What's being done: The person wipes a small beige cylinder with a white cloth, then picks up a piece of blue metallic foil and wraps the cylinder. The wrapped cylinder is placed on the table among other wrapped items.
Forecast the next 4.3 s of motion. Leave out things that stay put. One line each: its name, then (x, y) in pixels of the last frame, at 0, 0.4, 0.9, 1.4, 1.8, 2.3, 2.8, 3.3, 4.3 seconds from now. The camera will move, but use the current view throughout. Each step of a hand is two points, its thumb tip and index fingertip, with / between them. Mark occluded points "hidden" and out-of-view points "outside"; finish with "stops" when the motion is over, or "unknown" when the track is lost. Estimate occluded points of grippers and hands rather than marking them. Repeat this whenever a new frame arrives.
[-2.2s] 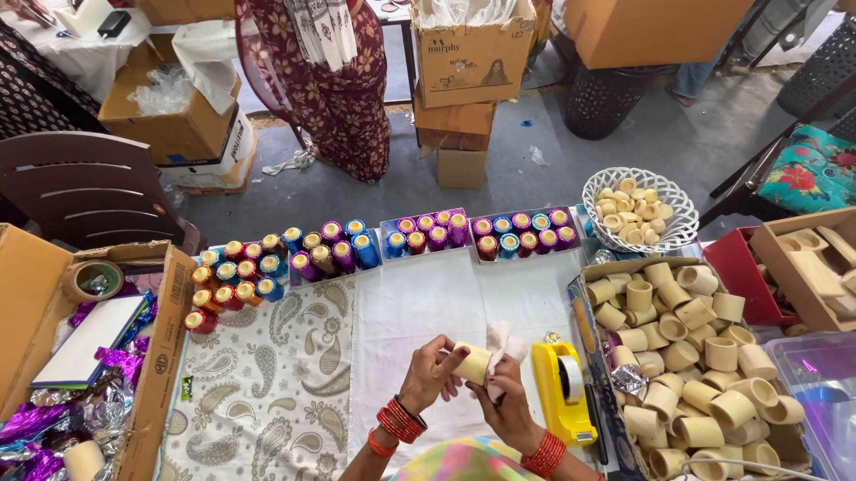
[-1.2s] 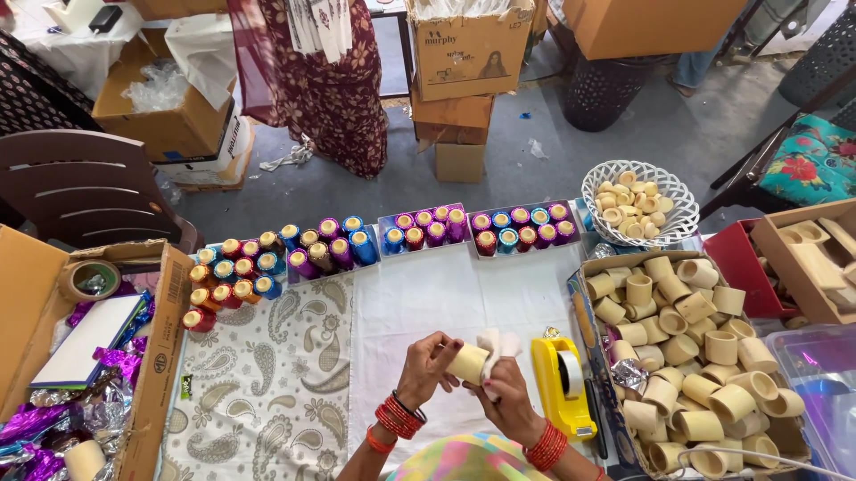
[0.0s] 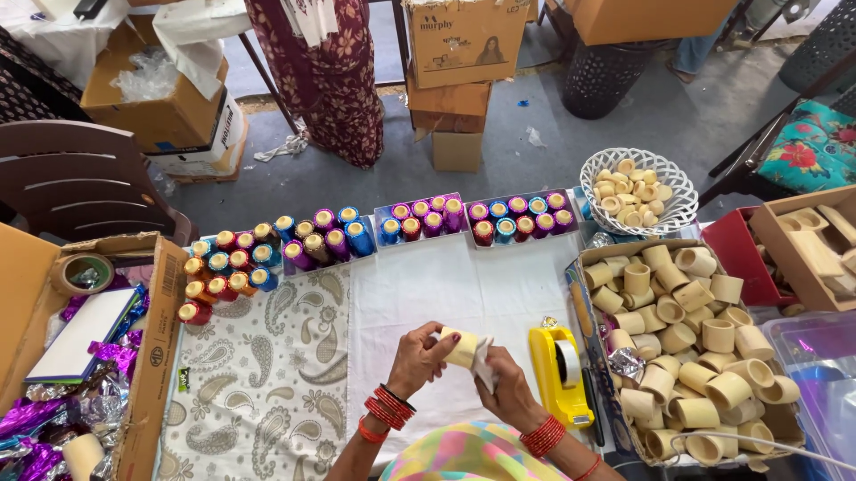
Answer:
small beige cylinder: (460, 347) (476, 343) (463, 333) (475, 352) (480, 361) (457, 369) (470, 363) (452, 364) (470, 360)
white wiping cloth: (483, 363) (507, 378) (513, 348) (495, 346) (494, 395) (473, 365) (484, 395) (468, 359) (484, 389)
left hand: (456, 335)/(455, 341) (474, 363)/(476, 323) (458, 348)/(453, 316) (487, 363)/(479, 337) (474, 392)/(487, 340) (455, 350)/(457, 367) (479, 383)/(464, 343) (453, 349)/(447, 357) (470, 379)/(470, 342)
right hand: (474, 375)/(489, 360) (508, 359)/(501, 335) (512, 363)/(527, 332) (500, 353)/(494, 332) (501, 338)/(479, 345) (468, 378)/(478, 353) (492, 338)/(470, 345) (465, 364)/(474, 344) (498, 340)/(474, 342)

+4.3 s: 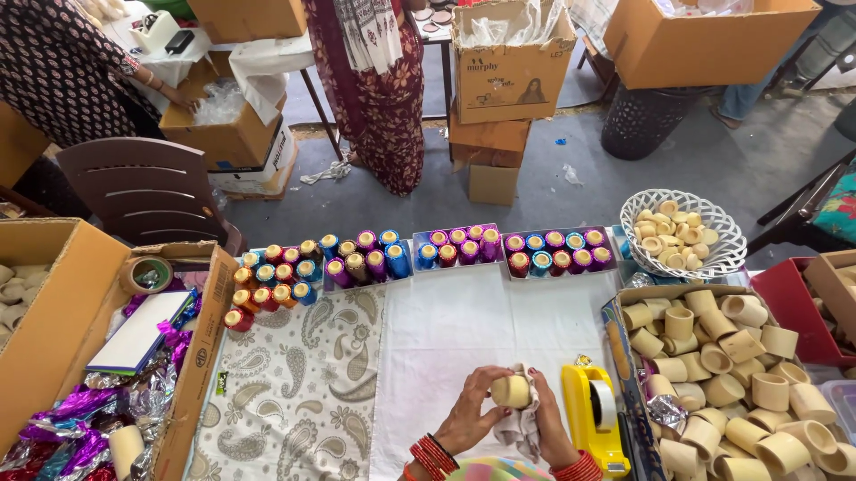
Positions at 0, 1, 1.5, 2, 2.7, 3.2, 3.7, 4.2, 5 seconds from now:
small beige cylinder: (510, 391) (496, 387) (501, 395) (485, 399) (484, 391) (482, 398) (473, 389) (496, 400) (495, 389)
white wiping cloth: (522, 424) (517, 386) (510, 420) (498, 401) (504, 395) (525, 386) (489, 396) (505, 431) (505, 421)
left hand: (509, 411)/(511, 373) (486, 379)/(490, 395) (498, 407)/(478, 361) (483, 384)/(484, 401) (485, 388)/(484, 392) (484, 385)/(467, 389) (470, 373)/(465, 385) (498, 236)/(417, 170) (448, 226)/(402, 168)
right hand: (539, 373)/(513, 372) (513, 389)/(519, 373) (526, 379)/(513, 374) (495, 409)/(504, 386) (501, 397)/(509, 380) (524, 396)/(541, 371) (481, 417)/(485, 372) (511, 402)/(506, 385) (512, 394)/(511, 366)

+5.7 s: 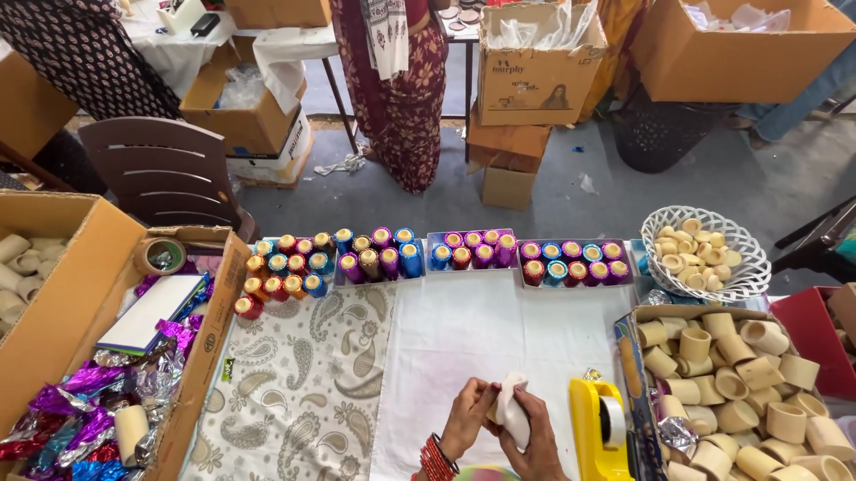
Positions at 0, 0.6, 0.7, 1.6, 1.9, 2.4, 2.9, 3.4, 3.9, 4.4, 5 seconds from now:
small beige cylinder: (495, 401) (511, 402) (515, 409) (521, 411) (515, 394) (511, 385) (488, 398) (507, 317) (466, 406) (452, 395) (452, 395)
white wiping cloth: (514, 408) (527, 431) (530, 440) (530, 447) (525, 430) (526, 405) (518, 436) (520, 460) (548, 466) stops
left hand: (494, 382)/(498, 392) (519, 411)/(515, 380) (520, 419)/(520, 381) (512, 408)/(513, 386) (508, 396)/(507, 384) (512, 398)/(519, 384) (481, 386)/(493, 387) (538, 356)/(499, 311) (475, 416)/(475, 396) (457, 404)/(438, 393) (431, 406)/(423, 407)
right hand: (507, 430)/(519, 392) (537, 388)/(520, 381) (534, 389)/(514, 384) (544, 395)/(523, 388) (543, 384)/(536, 381) (536, 394)/(530, 373) (511, 418)/(516, 405) (512, 461)/(515, 447) (581, 380)/(583, 363) (721, 398)/(721, 384) (712, 395)/(714, 383)

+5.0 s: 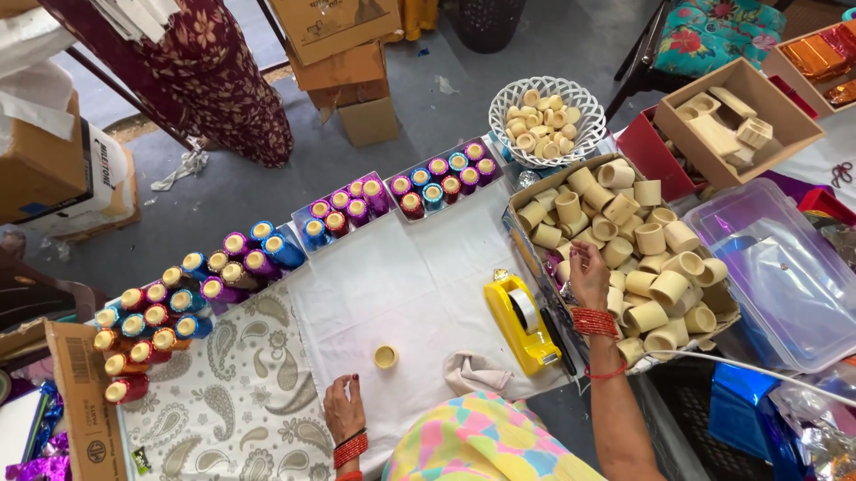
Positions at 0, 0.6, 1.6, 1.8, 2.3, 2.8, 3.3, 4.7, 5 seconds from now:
piece of blue metallic foil: outside outside outside outside outside outside outside (396, 356) (397, 368)
left hand: (353, 377)/(348, 380) (341, 395)/(338, 398) outside/(153, 447) outside outside outside outside (372, 366)/(371, 333) (376, 369)/(371, 342)
right hand: (575, 253)/(574, 242) (565, 252)/(563, 241) (431, 399)/(410, 369) (423, 400)/(410, 375) (429, 397)/(416, 375) (443, 381)/(434, 363) (443, 391)/(434, 367) (425, 332)/(427, 320) (425, 355)/(410, 324)

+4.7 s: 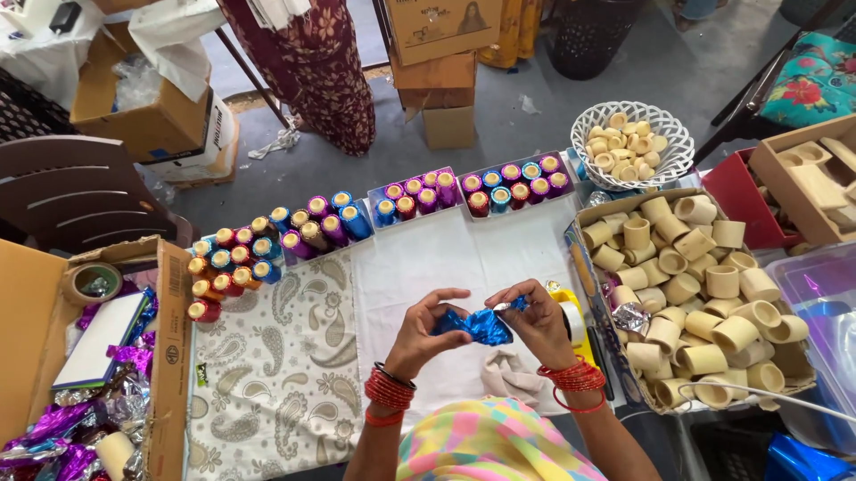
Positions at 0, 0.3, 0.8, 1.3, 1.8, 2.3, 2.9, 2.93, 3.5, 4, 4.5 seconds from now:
piece of blue metallic foil: (477, 325) (480, 334) (475, 340) (473, 346) (459, 320) (456, 332) (462, 334) (462, 333) (459, 326) stops
left hand: (456, 328)/(458, 300) (460, 331)/(461, 304) (452, 330)/(464, 318) (474, 371)/(460, 343) (470, 345)/(452, 335) (442, 303)/(444, 313) (430, 303)/(460, 307) (431, 303)/(461, 307) (430, 312)/(442, 309) (473, 327)/(451, 316) (470, 328)/(471, 323)
right hand: (503, 312)/(508, 301) (503, 330)/(495, 300) (488, 349)/(478, 310) (488, 334)/(476, 297) (489, 314)/(487, 274) (476, 342)/(480, 312) (485, 339)/(491, 322) (486, 339)/(492, 322) (484, 327)/(498, 310) (489, 325)/(494, 311) (495, 318)/(495, 313)

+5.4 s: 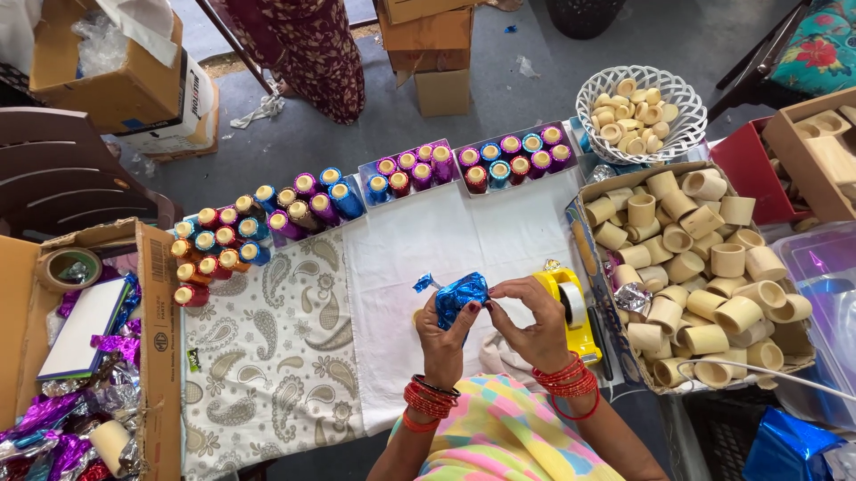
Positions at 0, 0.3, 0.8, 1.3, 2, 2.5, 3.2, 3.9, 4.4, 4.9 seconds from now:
piece of blue metallic foil: (460, 298) (461, 298) (460, 297) (466, 301) (467, 314) (469, 314) (480, 322) (466, 300) (458, 304) (452, 304)
left hand: (473, 304)/(470, 299) (477, 304)/(472, 300) (464, 297)/(465, 297) (474, 296)/(467, 303) (472, 297)/(474, 295) (472, 294)/(475, 289) (465, 292)/(483, 293) (417, 309)/(453, 291) (482, 302)/(484, 300) (472, 294)/(471, 305)
right hand: (491, 306)/(494, 292) (495, 304)/(497, 291) (500, 307)/(488, 291) (509, 312)/(492, 306) (506, 319)/(499, 312) (514, 320)/(489, 319) (511, 308)/(514, 307) (507, 295)/(507, 284) (494, 315)/(503, 303) (491, 321)/(497, 307)

